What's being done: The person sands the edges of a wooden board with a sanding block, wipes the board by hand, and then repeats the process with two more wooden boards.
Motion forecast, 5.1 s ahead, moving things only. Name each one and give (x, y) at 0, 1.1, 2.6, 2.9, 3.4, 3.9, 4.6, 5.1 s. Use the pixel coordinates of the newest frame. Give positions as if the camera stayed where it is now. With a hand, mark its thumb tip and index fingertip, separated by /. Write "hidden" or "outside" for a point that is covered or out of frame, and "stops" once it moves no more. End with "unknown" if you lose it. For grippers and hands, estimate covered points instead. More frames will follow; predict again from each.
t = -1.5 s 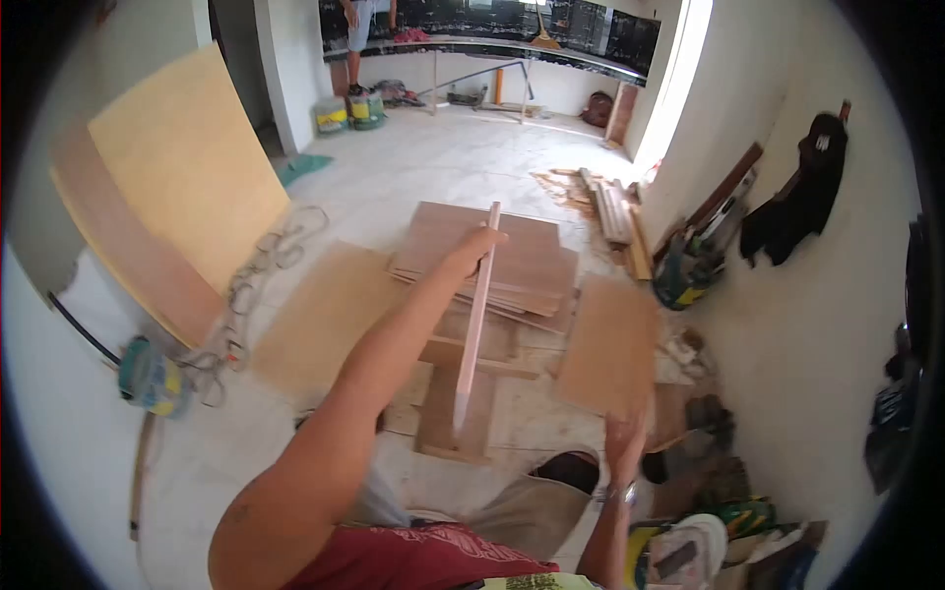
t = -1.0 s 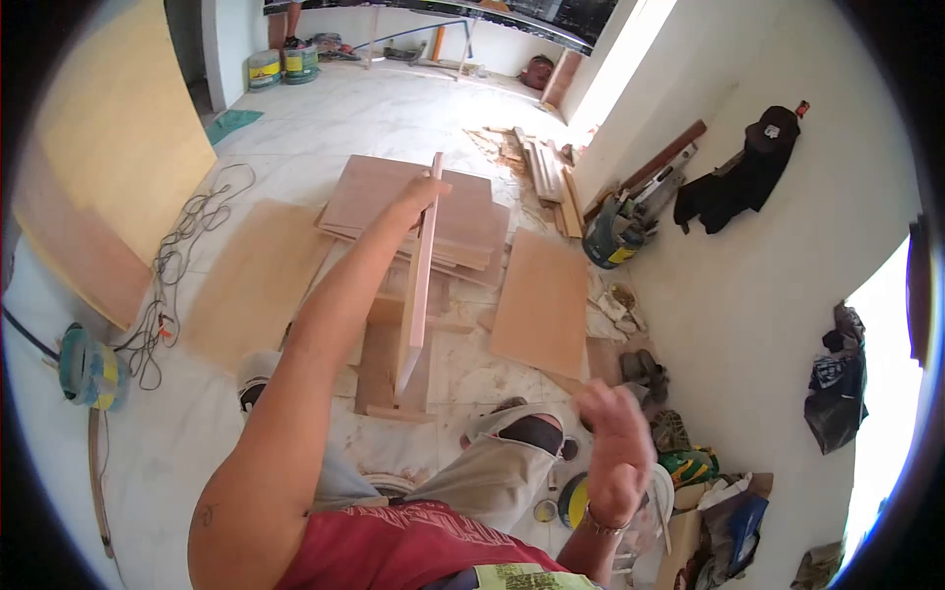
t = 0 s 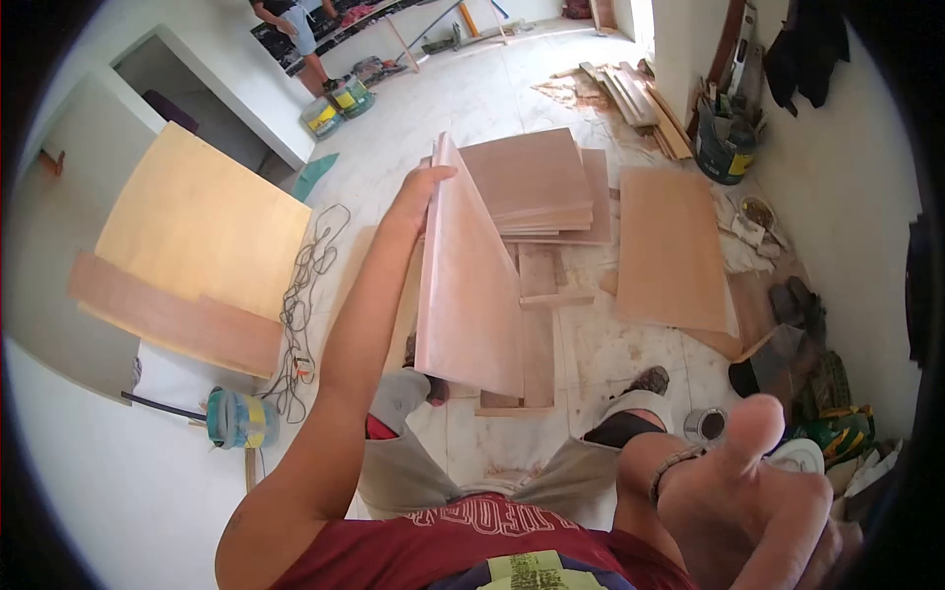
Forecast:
sanding block: hidden hidden hidden hidden (424, 204) (419, 233) (434, 152) (433, 146)
left hand: (453, 169)/(451, 162) (451, 169)/(456, 163) (456, 170)/(456, 168) (442, 161)/(454, 170) (434, 213)/(452, 219) (431, 242)/(451, 249) (451, 148)/(457, 160) (444, 140)/(451, 155)

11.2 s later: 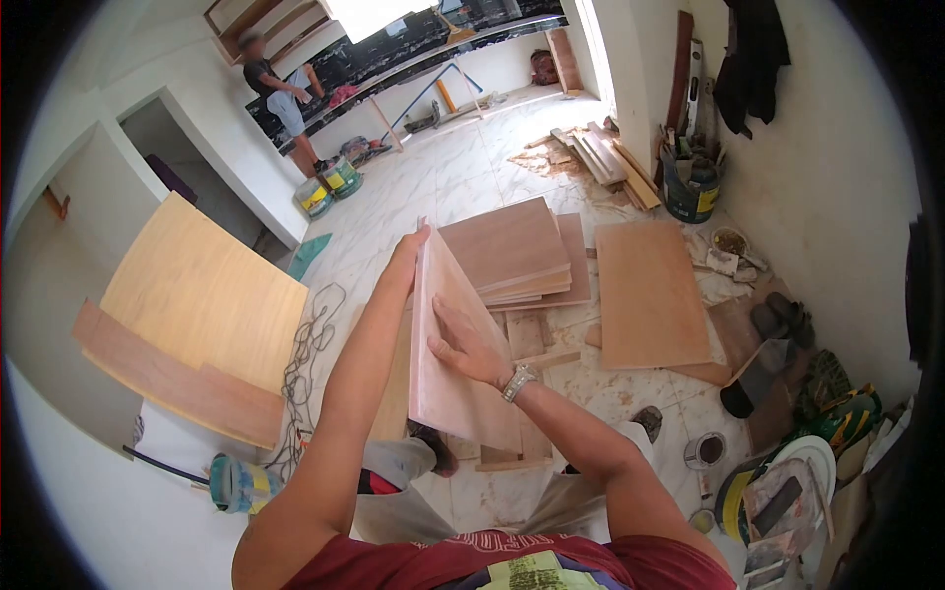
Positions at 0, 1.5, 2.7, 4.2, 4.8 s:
sanding block: (419, 230) (418, 226) (411, 313) (409, 321) (408, 312)
left hand: (429, 225)/(439, 240) (430, 218)/(438, 230) (414, 287)/(434, 296) (411, 291)/(433, 299) (406, 280)/(434, 291)

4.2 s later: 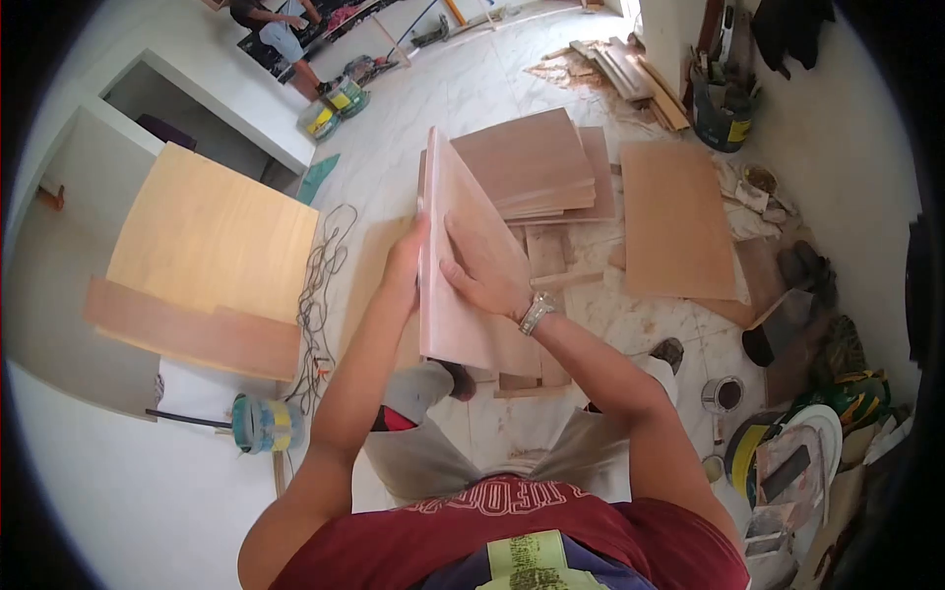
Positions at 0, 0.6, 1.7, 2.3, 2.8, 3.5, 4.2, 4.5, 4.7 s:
wooden board: (472, 263) (474, 265) (471, 271) (464, 275) (474, 268) (469, 278) (465, 281) (470, 271) (472, 266)
sanding block: (419, 243) (419, 233) (417, 277) (416, 275) (421, 165) (424, 335) (414, 299) (417, 238) (423, 149)
left hand: (420, 210)/(447, 217) (415, 198)/(448, 208) (409, 241)/(441, 246) (409, 235)/(439, 245) (420, 130)/(439, 147) (405, 285)/(442, 284) (401, 263)/(442, 267) (411, 202)/(443, 211) (419, 118)/(441, 137)

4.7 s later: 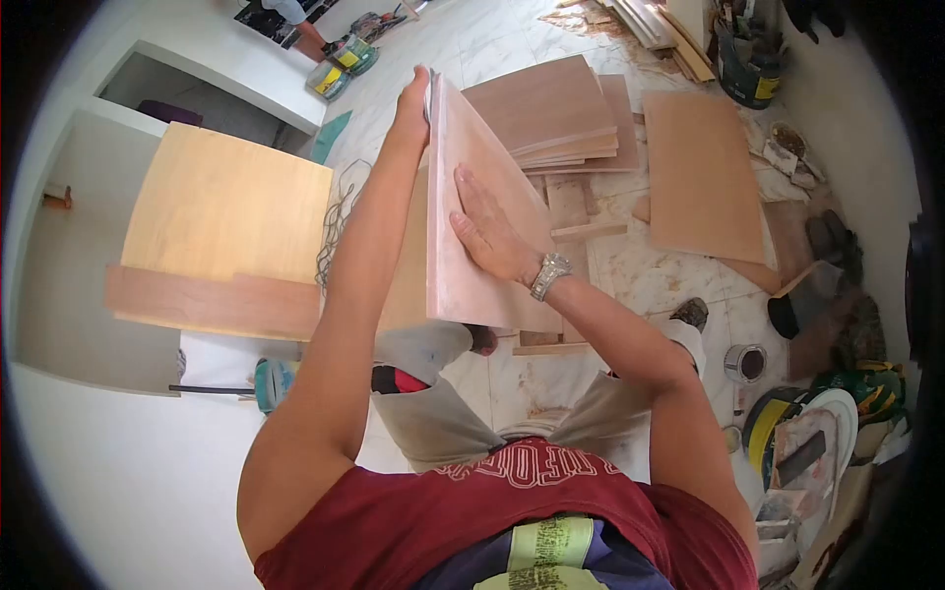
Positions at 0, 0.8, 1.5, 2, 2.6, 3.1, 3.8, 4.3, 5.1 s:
wooden board: (484, 218) (488, 221) (473, 228) (486, 217) (481, 222) (483, 226) (485, 225) (484, 223) (467, 244)
sanding block: (428, 97) (433, 228) (421, 232) (427, 93) (420, 253) (423, 159) (429, 89) (424, 278) (449, 367)
left hand: (421, 65)/(447, 84) (432, 218)/(461, 206) (404, 201)/(443, 201) (419, 59)/(445, 78) (402, 218)/(443, 213) (410, 117)/(446, 131) (423, 62)/(445, 79) (405, 242)/(447, 234) (412, 348)/(452, 336)

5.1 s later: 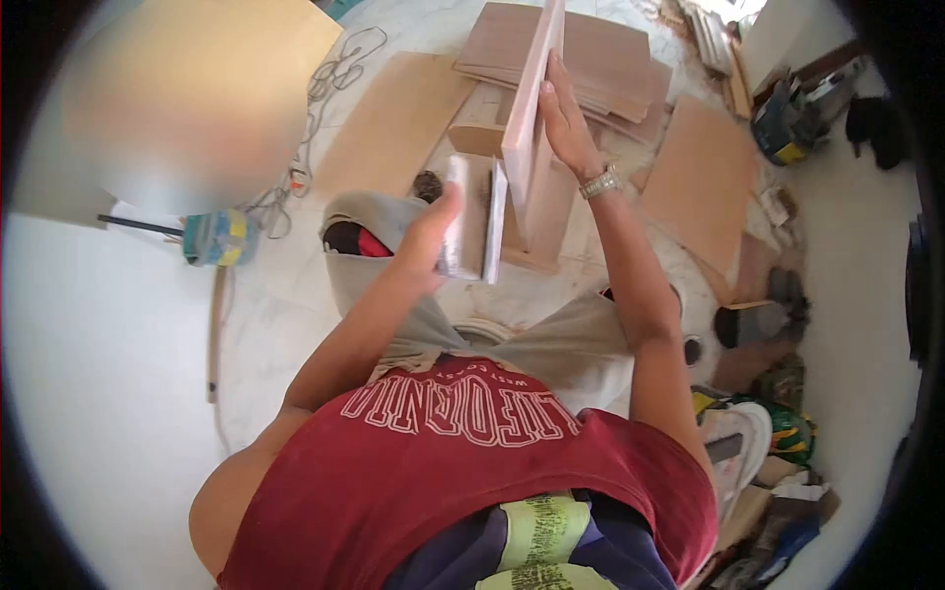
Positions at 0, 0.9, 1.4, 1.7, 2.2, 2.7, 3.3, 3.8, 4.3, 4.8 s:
wooden board: (533, 111) (503, 115) (558, 58) (563, 92) (570, 95) (571, 102) (548, 113) (574, 103) stops
sanding block: (474, 218) (412, 184) (544, 116) (562, 0) (538, 116) outside (485, 114) (554, 7) (547, 108) (524, 94)
left hand: (449, 181)/(483, 189) (404, 162)/(427, 151) (552, 138)/(525, 70) (579, 21)/outside (554, 135)/(535, 64) outside (513, 70)/(506, 82) (585, 15)/outside (579, 112)/(539, 60) (545, 104)/(504, 61)
right hand: (545, 87)/(554, 56) (541, 95)/(544, 76) (542, 111)/(554, 66) (547, 105)/(554, 68) stops

